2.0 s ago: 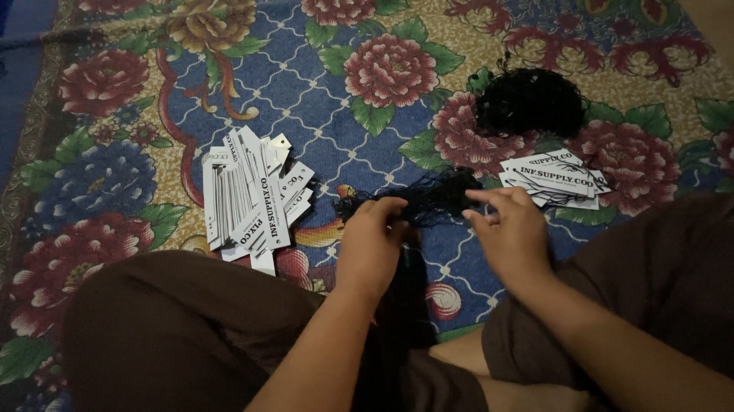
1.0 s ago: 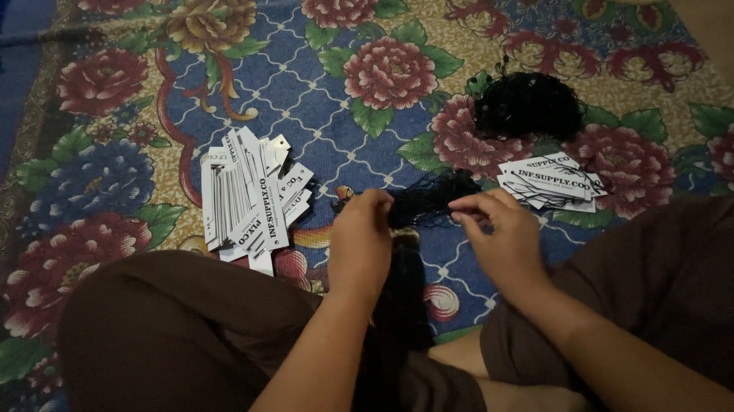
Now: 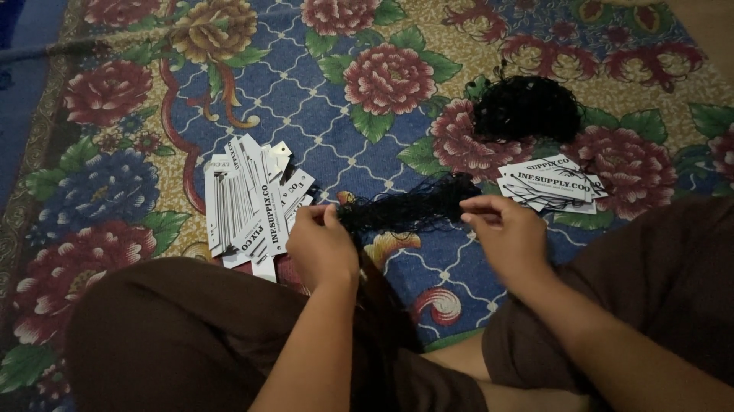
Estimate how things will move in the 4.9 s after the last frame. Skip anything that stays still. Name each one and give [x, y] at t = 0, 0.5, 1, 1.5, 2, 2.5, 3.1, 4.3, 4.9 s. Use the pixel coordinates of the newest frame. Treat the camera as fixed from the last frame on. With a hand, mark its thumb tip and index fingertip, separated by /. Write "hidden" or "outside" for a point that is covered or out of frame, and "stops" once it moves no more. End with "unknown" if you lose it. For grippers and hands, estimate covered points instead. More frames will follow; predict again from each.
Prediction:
white INF.SUPPLY.CO paper tag: [267, 208] [267, 208] [267, 208] [267, 208] [269, 203] [285, 207] [417, 198] [426, 195] [392, 215]
thin black tag string: [399, 209] [424, 227] [422, 236] [427, 233] [433, 237] [433, 235] [435, 236] hidden hidden
left hand: [336, 211]/[331, 218] [416, 240]/[423, 236] [419, 240]/[417, 238] [421, 241]/[422, 231] [299, 238]/[269, 240] [305, 223]/[303, 230] [425, 235]/[412, 228] [426, 245]/[434, 234] [385, 203]/[383, 211]
right hand: [467, 221]/[463, 206] [430, 250]/[428, 200] [437, 239]/[427, 242] [437, 237]/[433, 234] [438, 240]/[436, 238] [440, 238]/[437, 235] [441, 232]/[434, 236] [440, 230]/[435, 243] [456, 213]/[445, 209]

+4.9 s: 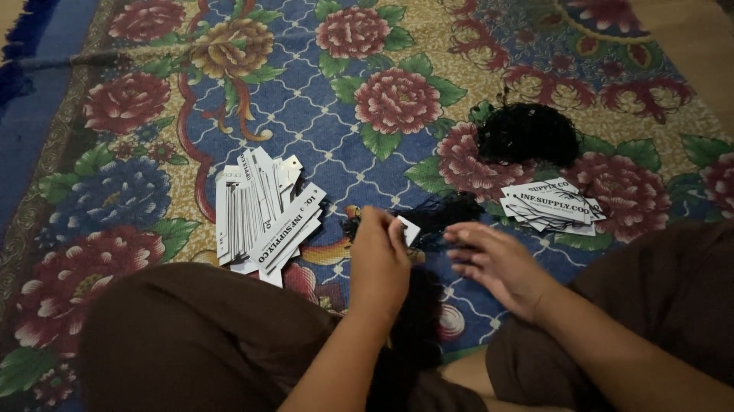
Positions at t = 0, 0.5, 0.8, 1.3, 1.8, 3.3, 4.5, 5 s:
white INF.SUPPLY.CO paper tag: [405, 231] [444, 264] [443, 263] [481, 254] [489, 242] [441, 263] [421, 234] [436, 228]
thin black tag string: hidden hidden hidden [415, 225] [449, 226] [430, 247] [420, 239] [426, 231]
left hand: [396, 219]/[393, 227] [432, 255]/[427, 258] [421, 242]/[425, 249] [326, 220]/[336, 222] [425, 264]/[417, 263] [426, 256]/[419, 249] [402, 234]/[402, 235] [409, 228]/[412, 232]
right hand: [462, 232]/[451, 227] [437, 264]/[434, 267] [453, 243]/[451, 247] [483, 225]/[477, 231] [497, 206]/[483, 211] [450, 252]/[444, 257] [440, 262]/[440, 258] [434, 268]/[434, 264]

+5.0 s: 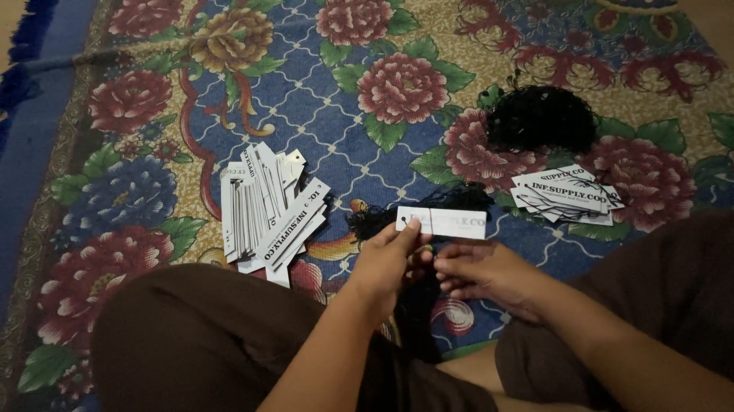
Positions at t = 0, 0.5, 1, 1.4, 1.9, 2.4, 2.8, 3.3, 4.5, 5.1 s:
white INF.SUPPLY.CO paper tag: [442, 223] [421, 222] [426, 225] [444, 223] [487, 202] [553, 189] stops
thin black tag string: [431, 225] [414, 222] [421, 223] [442, 221] [481, 203] [548, 189] hidden hidden hidden hidden
left hand: [414, 223]/[417, 227] [394, 220]/[403, 227] [402, 225]/[409, 230] [426, 233]/[427, 238] [431, 241]/[434, 241] [416, 242]/[424, 242] [406, 237]/[410, 239] [425, 250]/[422, 251] [428, 265]/[427, 258] [432, 264]/[433, 265]
right hand: [440, 264]/[441, 259] [469, 230]/[458, 229] [465, 232]/[467, 224] [479, 220]/[484, 208] [527, 194]/[533, 183] [602, 179]/[598, 165] [595, 182]/[593, 171] [457, 260]/[454, 237] [462, 261]/[465, 254] [464, 259]/[461, 255]

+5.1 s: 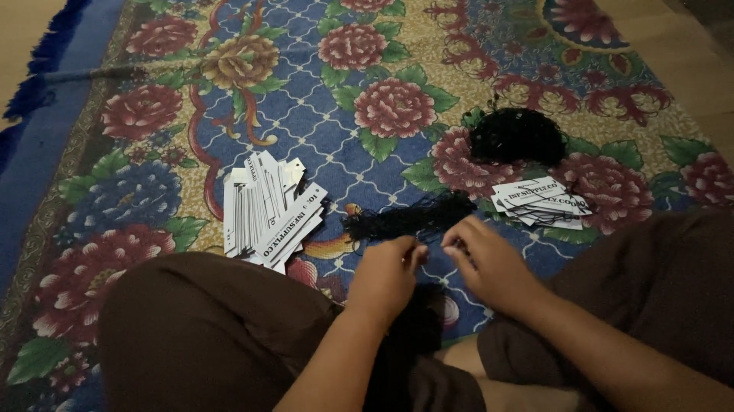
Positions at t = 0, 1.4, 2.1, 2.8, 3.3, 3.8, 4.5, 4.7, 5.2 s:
white INF.SUPPLY.CO paper tag: [291, 224] [291, 224] [291, 224] [291, 224] [291, 224] [298, 217] [305, 213] [298, 212] [289, 215]
thin black tag string: [434, 245] [410, 253] [424, 255] [423, 251] [429, 248] [435, 245] [439, 243] stops
left hand: [421, 254]/[422, 257] [414, 258]/[418, 253] [417, 256]/[416, 256] [418, 251]/[416, 253] [381, 235]/[361, 227] [347, 232]/[295, 226] [298, 243]/[293, 231] [294, 222]/[295, 232] [286, 219]/[285, 225]
right hand: [449, 251]/[447, 248] [419, 255]/[413, 238] [430, 260]/[429, 253] [431, 253]/[430, 252] [431, 251]/[431, 250] [438, 249]/[437, 248] [445, 245]/[439, 247] stops

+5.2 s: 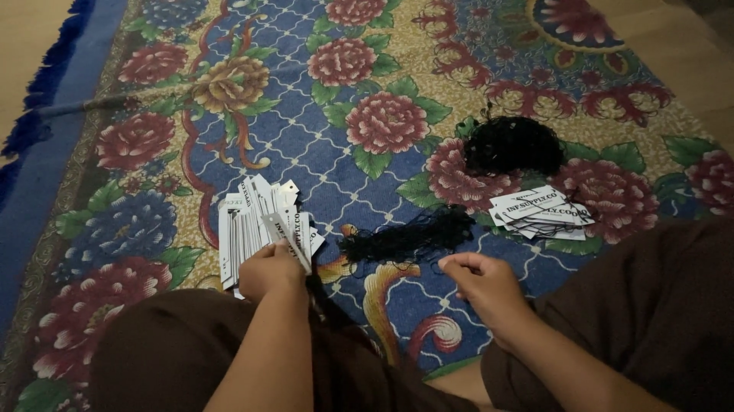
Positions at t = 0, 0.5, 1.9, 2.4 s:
white INF.SUPPLY.CO paper tag: [283, 240] [415, 280] [438, 327] [428, 323]
thin black tag string: [440, 263] [440, 264] [434, 278] [434, 279]
left hand: [279, 247]/[279, 252] [408, 289]/[413, 233] [422, 292]/[423, 282] [415, 292]/[420, 283]
right hand: [445, 267]/[440, 268] [446, 269]/[439, 269] [444, 286]/[429, 281] [440, 277]/[426, 281]

